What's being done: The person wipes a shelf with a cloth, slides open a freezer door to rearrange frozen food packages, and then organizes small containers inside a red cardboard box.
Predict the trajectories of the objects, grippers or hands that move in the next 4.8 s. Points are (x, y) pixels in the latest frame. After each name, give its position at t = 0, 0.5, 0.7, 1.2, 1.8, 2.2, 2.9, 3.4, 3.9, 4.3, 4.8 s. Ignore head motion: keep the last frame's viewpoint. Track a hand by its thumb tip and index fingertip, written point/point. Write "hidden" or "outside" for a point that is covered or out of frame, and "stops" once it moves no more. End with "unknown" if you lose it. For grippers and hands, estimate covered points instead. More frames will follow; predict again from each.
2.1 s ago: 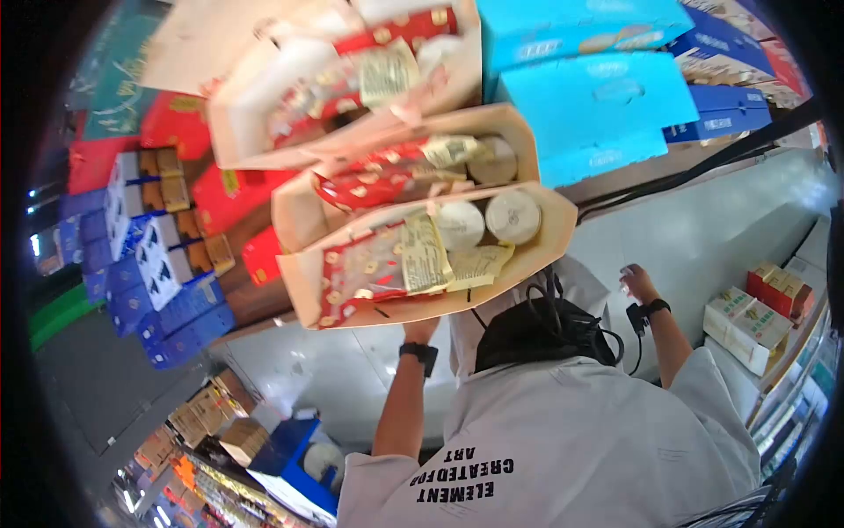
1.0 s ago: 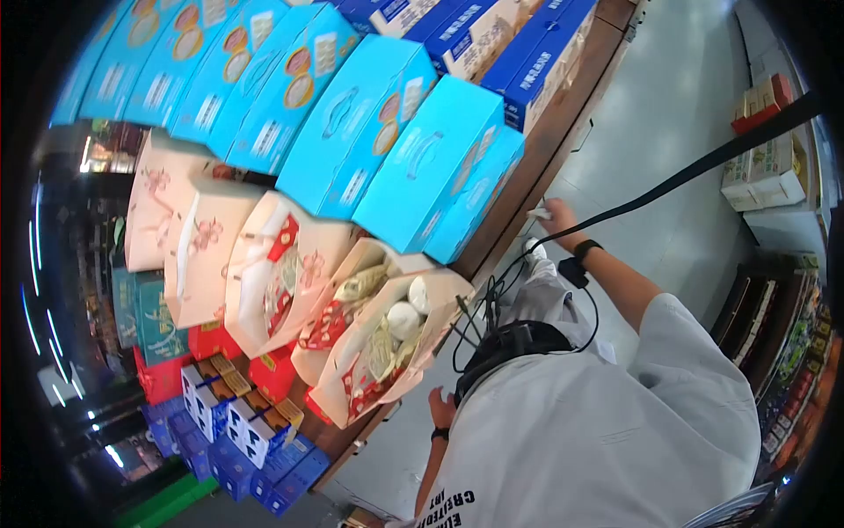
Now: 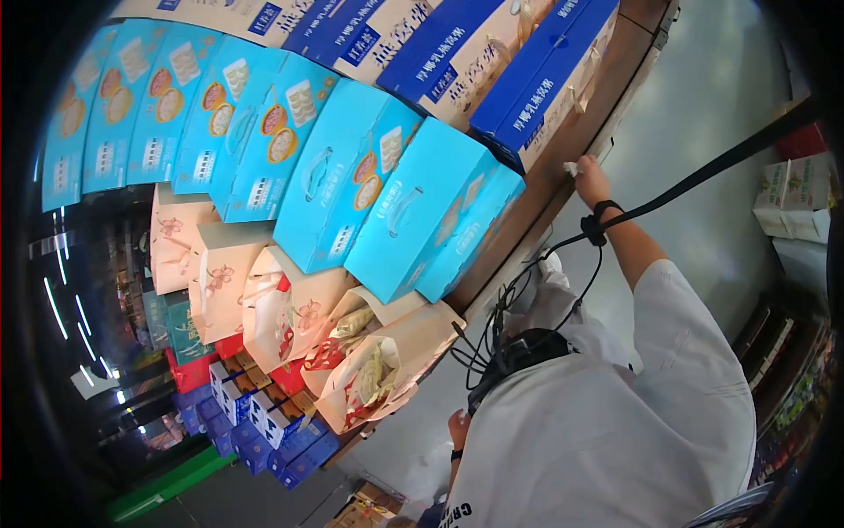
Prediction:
small white cloth: (571, 168) (649, 234) (684, 272) (674, 221) (626, 106) (617, 105) (708, 81) (641, 63) (635, 76) (614, 126) (611, 115)
left hand: (468, 413)/(462, 408) (484, 393)/(480, 387) (484, 380)/(483, 374) (474, 360)/(469, 352) (502, 323)/(491, 316) (507, 343)/(503, 338) (541, 293)/(538, 291) (619, 233)/(613, 237) (587, 236)/(576, 234) (562, 182)/(555, 185) (554, 176)/(551, 186)
right hand: (580, 171)/(580, 166) (649, 238)/(653, 237) (681, 274)/(684, 273) (669, 223)/(675, 223) (633, 114)/(632, 104) (625, 108)/(626, 104) (708, 86)/(711, 84) (648, 66)/(649, 64) (642, 78)/(641, 75) (622, 130)/(622, 127) (619, 116)/(617, 110)

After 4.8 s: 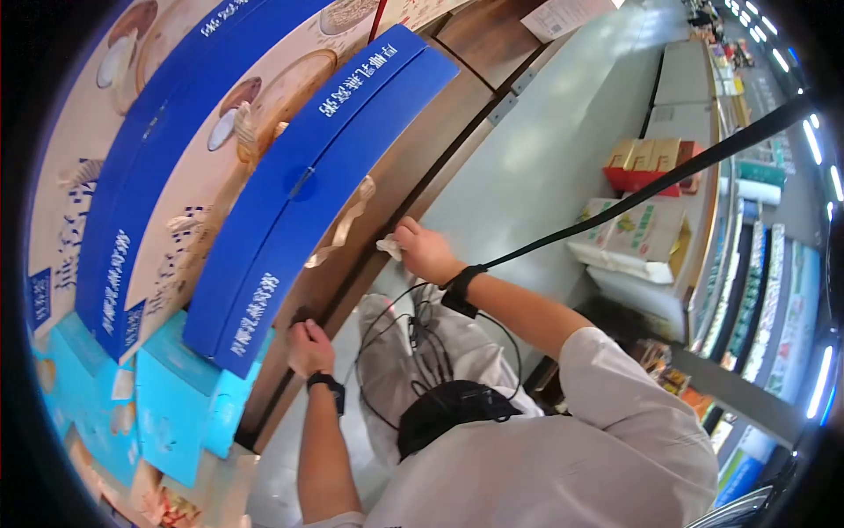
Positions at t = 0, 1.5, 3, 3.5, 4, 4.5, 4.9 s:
left hand: (310, 322)/(308, 330) (524, 152)/(518, 152) (641, 76)/(636, 75) (650, 62)/(645, 60) (643, 55)/(640, 53) (696, 89)/(696, 88) (716, 113)/(718, 114)
right hand: (401, 247)/(399, 239) (576, 272)/(564, 269) (668, 166)/(666, 170) (667, 134)/(663, 136) (699, 141)/(697, 141) (719, 161)/(721, 168) (716, 163)/(717, 170)

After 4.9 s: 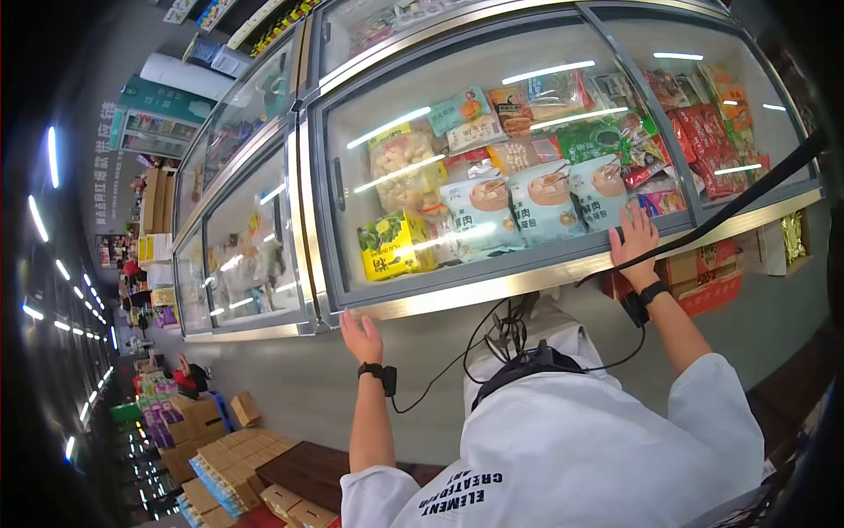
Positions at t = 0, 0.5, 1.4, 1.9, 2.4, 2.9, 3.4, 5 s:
sliding glass freezer door: (488, 161) (488, 161) (488, 161) (488, 161) (561, 150) (596, 129) (584, 121) (584, 121)
left hand: (365, 318)/(346, 308) (352, 301)/(339, 291) (342, 178)/(334, 179) (346, 186)/(336, 192) (393, 161)/(397, 164) (523, 122)/(527, 127) (422, 175)/(436, 177) (488, 178)/(494, 174)
right hand: (615, 231)/(624, 209) (606, 229)/(622, 210) (596, 234)/(609, 210) (596, 238)/(612, 211) (591, 237)/(607, 211) (590, 234)/(606, 210) (591, 235)/(602, 216) (603, 244)/(604, 219)

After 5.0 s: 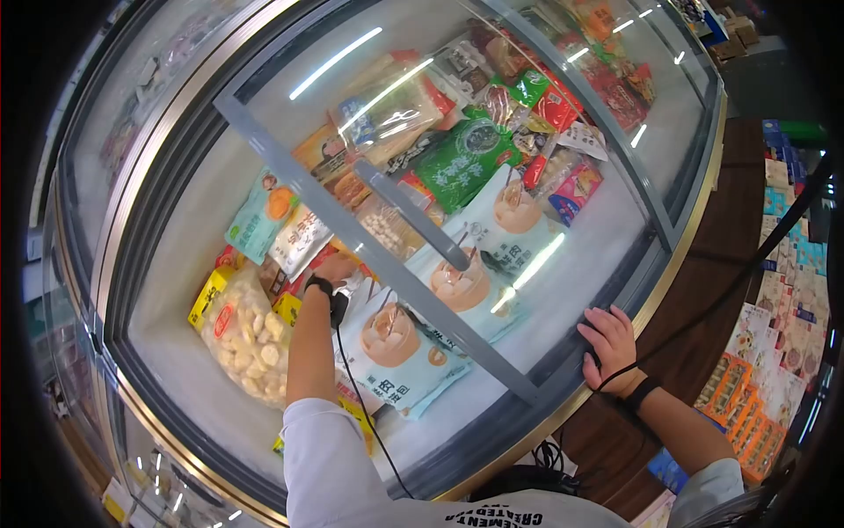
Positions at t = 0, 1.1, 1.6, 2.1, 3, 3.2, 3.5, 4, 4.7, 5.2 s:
yellow-orange frozen food bag: hidden (271, 273) (416, 196) stops
teal pastry packet: (262, 215) (262, 215) (262, 215) (262, 215) (262, 213) (267, 206) (271, 203) (205, 285) stops
left hand: (350, 272)/(352, 259) (234, 287)/(238, 271) (345, 246)/(343, 247) (290, 242)/(270, 244) (247, 236)/(253, 233) (244, 227)/(257, 222) (253, 218)/(255, 211) (183, 310)/(185, 301) (300, 332)/(281, 309) (287, 346)/(276, 331)

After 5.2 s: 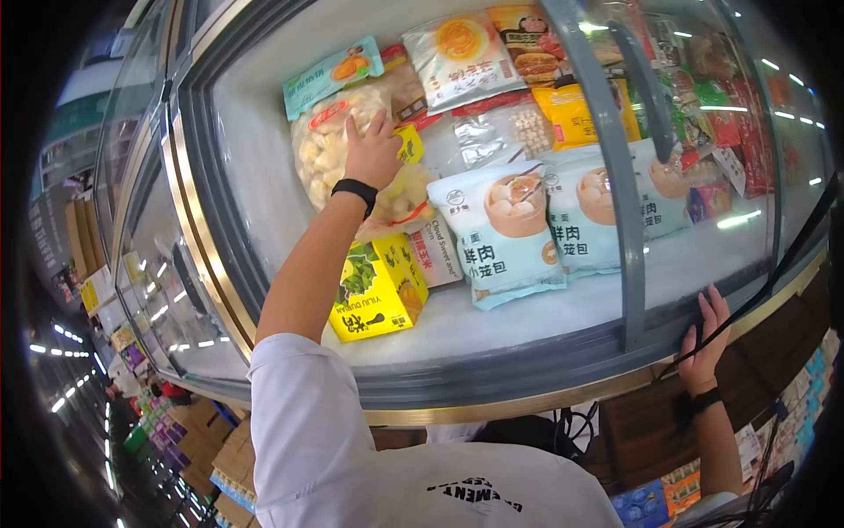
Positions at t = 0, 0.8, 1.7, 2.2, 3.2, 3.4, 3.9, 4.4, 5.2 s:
sliding glass freezer door: (699, 119) (699, 119) (699, 119) (707, 99) (618, 114) (544, 108) (511, 121) (508, 122) (508, 101)
left hand: (398, 164)/(395, 143) (415, 412)/(412, 392) (661, 398)/(678, 368) (720, 171)/(729, 145) (457, 232)/(446, 181) (353, 253)/(331, 209) (354, 310)/(315, 297) (344, 249)/(300, 227) (322, 273)/(297, 259)
right hand: (696, 327)/(706, 296) (698, 333)/(711, 307) (748, 301)/(769, 280) (773, 287)/(792, 270) (773, 286)/(794, 268) (771, 280)/(790, 259) (764, 257)/(781, 241) (756, 251)/(772, 238) (759, 261)/(775, 246)

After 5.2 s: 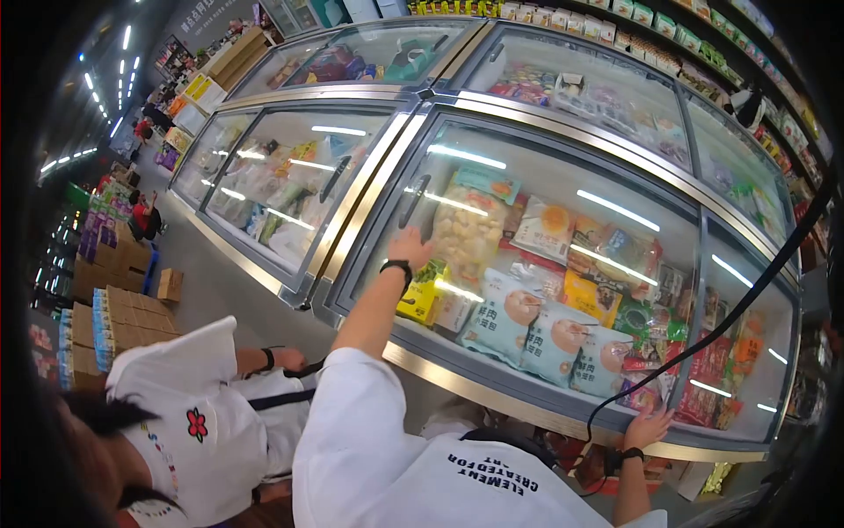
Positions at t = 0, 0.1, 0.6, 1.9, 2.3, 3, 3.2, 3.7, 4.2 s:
left hand: (427, 248)/(418, 233) (421, 307)/(412, 287) (458, 375)/(448, 365) (465, 359)/(455, 357) (472, 367)/(461, 364) (469, 366)/(461, 360) (465, 361)/(460, 350) (476, 356)/(469, 344) (512, 386)/(498, 379)
right hand: (649, 409)/(666, 405) (648, 407)/(665, 402) (631, 405)/(646, 394) (601, 425)/(604, 424) (589, 420)/(593, 419) (580, 409)/(586, 409) (577, 410)/(584, 409) (643, 424)/(646, 419) (652, 440)/(666, 432)

